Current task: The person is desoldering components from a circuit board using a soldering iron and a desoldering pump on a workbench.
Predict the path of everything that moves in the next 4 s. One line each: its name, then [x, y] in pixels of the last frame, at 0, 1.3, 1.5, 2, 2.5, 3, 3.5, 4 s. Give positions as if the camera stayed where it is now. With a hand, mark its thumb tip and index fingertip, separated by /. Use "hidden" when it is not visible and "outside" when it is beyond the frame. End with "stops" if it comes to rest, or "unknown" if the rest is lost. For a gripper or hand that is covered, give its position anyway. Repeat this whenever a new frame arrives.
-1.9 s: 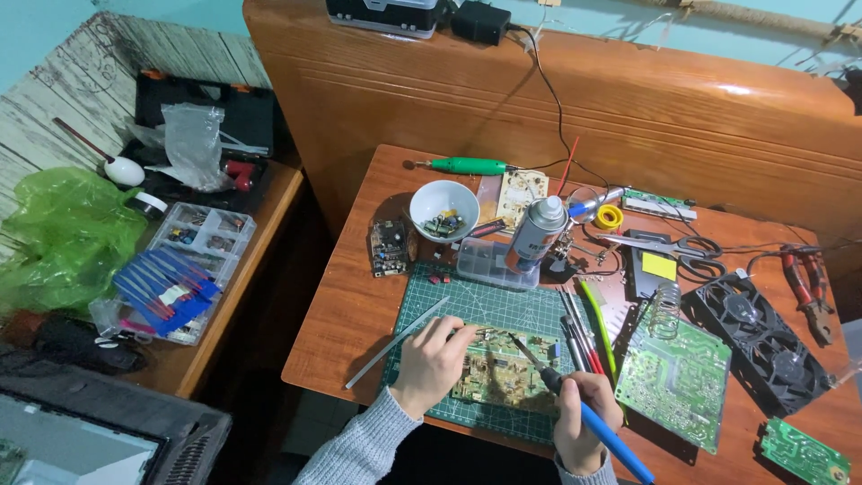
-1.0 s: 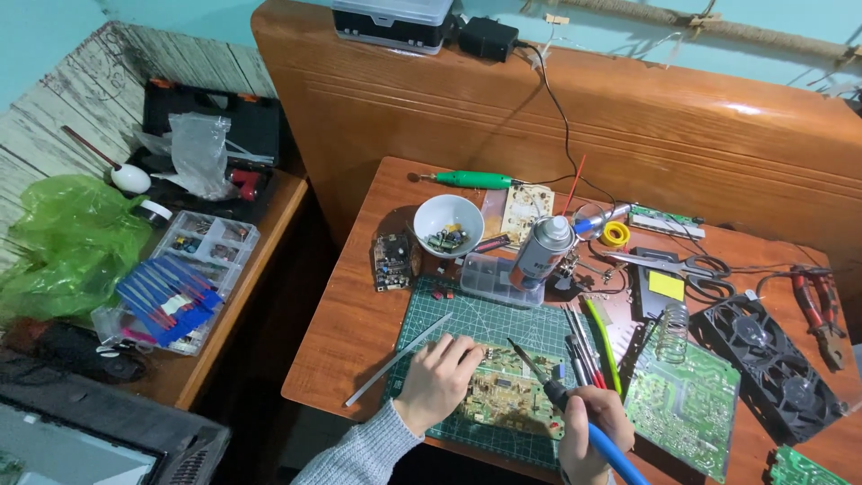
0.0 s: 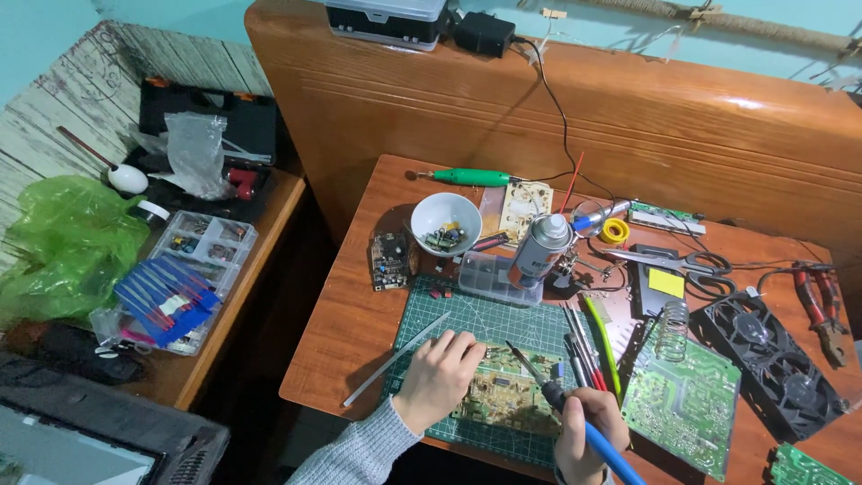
right hand: [573, 399]/[567, 398] [580, 400]/[571, 402] [575, 400]/[567, 410] [567, 399]/[562, 409] [565, 397]/[561, 408] [561, 393]/[556, 406] stops

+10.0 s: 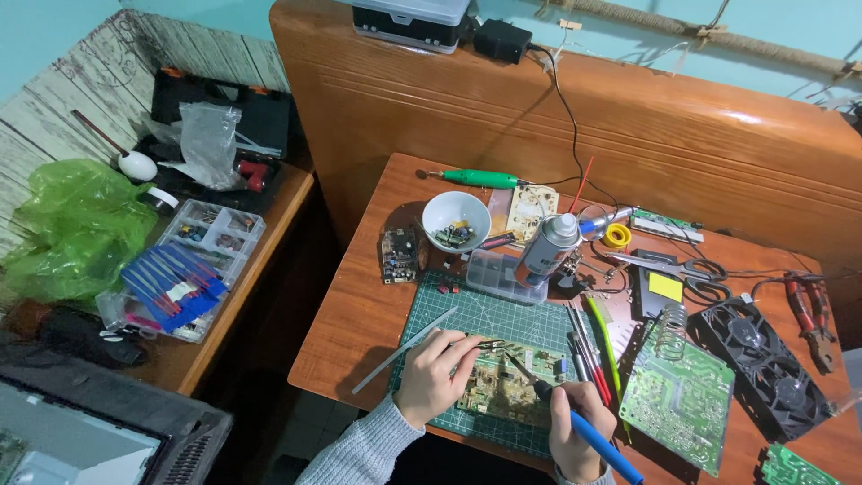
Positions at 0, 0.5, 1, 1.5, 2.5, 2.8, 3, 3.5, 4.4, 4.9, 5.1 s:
left hand: [476, 348]/[480, 337] [476, 349]/[481, 337] [476, 350]/[482, 339] [483, 359]/[485, 352] [472, 352]/[482, 352] stops
right hand: [559, 386]/[555, 396] [556, 387]/[552, 396] [572, 393]/[565, 401] [583, 393]/[572, 400] stops

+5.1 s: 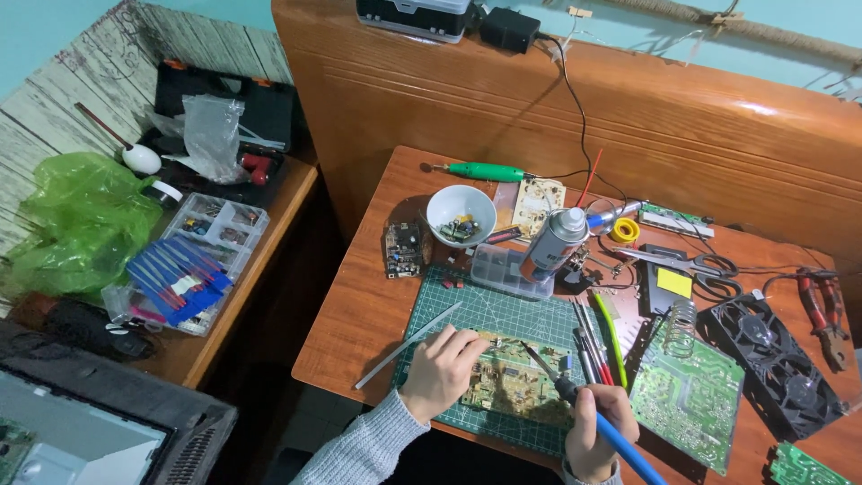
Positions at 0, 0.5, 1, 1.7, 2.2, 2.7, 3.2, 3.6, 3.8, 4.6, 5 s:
blue-handled soldering iron: [593, 416] [592, 417] [596, 418] [593, 417] [593, 417] [582, 418] [574, 416] stops
left hand: [465, 344]/[482, 344] [470, 344]/[484, 345] [483, 349]/[486, 346] [473, 347]/[486, 344] [484, 337]/[496, 338] stops
right hand: [590, 389]/[579, 396] [589, 388]/[577, 398] [593, 390]/[584, 395] [590, 389]/[580, 395] [592, 390]/[582, 397] [576, 391]/[570, 399] [566, 387]/[562, 395] stops

